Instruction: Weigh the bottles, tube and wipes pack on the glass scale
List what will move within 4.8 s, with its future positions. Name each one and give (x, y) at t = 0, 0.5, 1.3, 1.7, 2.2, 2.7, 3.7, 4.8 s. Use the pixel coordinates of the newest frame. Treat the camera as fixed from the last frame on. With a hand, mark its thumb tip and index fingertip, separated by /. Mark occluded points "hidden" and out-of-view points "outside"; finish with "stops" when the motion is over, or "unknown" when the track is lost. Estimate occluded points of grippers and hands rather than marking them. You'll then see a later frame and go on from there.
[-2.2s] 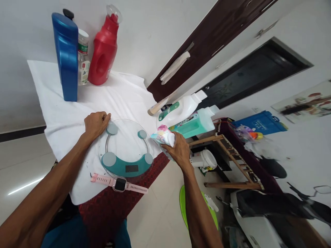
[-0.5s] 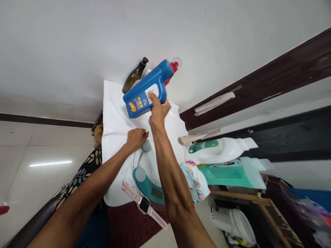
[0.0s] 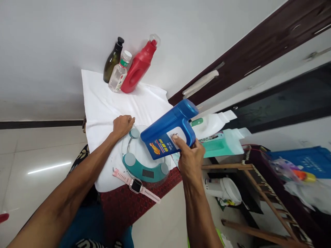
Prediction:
blue plastic bottle: (168, 132) (167, 141) (171, 111) (175, 106) stops
red detergent bottle: (139, 67) (139, 67) (139, 67) (139, 67) (139, 67) (138, 63) (166, 94) (181, 144)
right hand: (174, 135)/(177, 135) (188, 151)/(193, 139) (174, 111)/(181, 112) (178, 103)/(182, 101) (173, 95)/(186, 88) (133, 58)/(133, 70) (178, 87)/(174, 105) (199, 161)/(188, 161)

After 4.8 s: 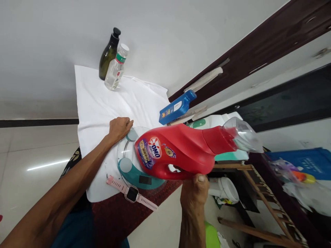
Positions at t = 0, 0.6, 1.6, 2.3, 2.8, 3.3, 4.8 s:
red detergent bottle: (181, 152) (187, 148) (191, 124) (187, 124) (184, 125) stops
clear bottle with white cap: (116, 68) (116, 68) (116, 68) (116, 68) (116, 72) (137, 88) (164, 122)
right hand: (202, 174)/(188, 170) (213, 160)/(198, 172) (208, 127)/(196, 139) (181, 109)/(195, 106) (106, 63)/(120, 62) (133, 84)/(138, 86) (162, 113)/(168, 114)

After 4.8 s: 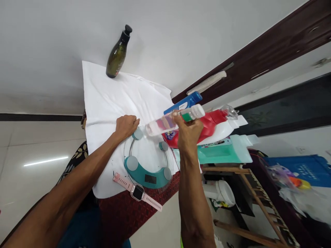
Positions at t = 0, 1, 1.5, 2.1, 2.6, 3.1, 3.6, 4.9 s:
clear bottle with white cap: (172, 121) (167, 109) stops
dark green pump bottle: (118, 54) (118, 54) (117, 59) (147, 81) (165, 145) (168, 147) (184, 120) (171, 111)
pack of wet wipes: (177, 158) (177, 158) (177, 158) (177, 158) (177, 158) (177, 158) (177, 158) (187, 159)
right hand: (172, 111)/(177, 113) (163, 80)/(187, 70) (116, 42)/(123, 44) (153, 68)/(161, 65) (169, 138)/(177, 132) (173, 155)/(177, 139) (187, 117)/(191, 115) (180, 159)/(194, 159)

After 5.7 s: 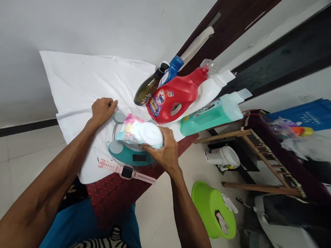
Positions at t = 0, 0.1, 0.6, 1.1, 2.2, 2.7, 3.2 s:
dark green pump bottle: (149, 86) (149, 86) (149, 86) (149, 86) (149, 86) (151, 83) (151, 101)
pack of wet wipes: (140, 133) (135, 130) (139, 135) (148, 135) (89, 50) (95, 50) (95, 50)
left hand: (115, 102)/(110, 109) (115, 101)/(110, 109) (140, 109)/(134, 97) (139, 145)/(144, 124) (110, 67)/(86, 39) (155, 92)/(147, 83) (151, 111)/(141, 100)
right hand: (140, 142)/(153, 127) (134, 141)/(146, 125) (187, 144)/(175, 150) (182, 142)/(171, 148) (180, 140)/(170, 148) stops

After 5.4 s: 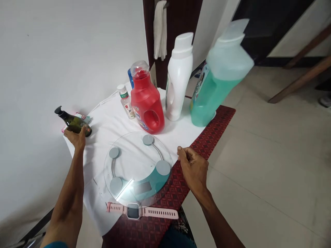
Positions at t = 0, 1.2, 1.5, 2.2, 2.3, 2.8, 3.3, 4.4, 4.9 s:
red detergent bottle: (146, 103) (146, 103) (146, 103) (146, 103) (146, 103) (146, 103) (146, 103) (132, 98) (108, 130)
clear bottle with white cap: (126, 102) (108, 121) (120, 148) (117, 142) (102, 127) (86, 107) (91, 105) (91, 105) hidden
right hand: (178, 146)/(180, 159) (165, 129)/(166, 137) (165, 130)/(168, 139) (164, 131)/(168, 139) (165, 131)/(168, 139) (165, 130)/(167, 138) (166, 130)/(164, 136) stops

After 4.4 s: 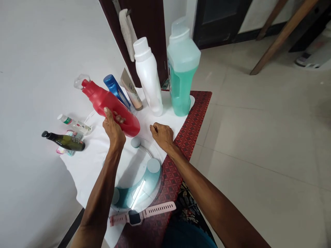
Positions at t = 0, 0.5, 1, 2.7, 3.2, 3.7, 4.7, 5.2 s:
blue plastic bottle: (117, 92) (117, 92) (117, 92) (117, 92) (118, 94) (113, 103) (109, 156) (103, 148)
red detergent bottle: (110, 108) (92, 144) (95, 160) (75, 123) stops
left hand: (100, 101)/(114, 115) (59, 156)/(86, 173) (77, 187)/(97, 188) (64, 126)/(71, 133) (125, 100)/(114, 100) (112, 104)/(109, 107) (93, 187)/(84, 164) (107, 160)/(99, 157)

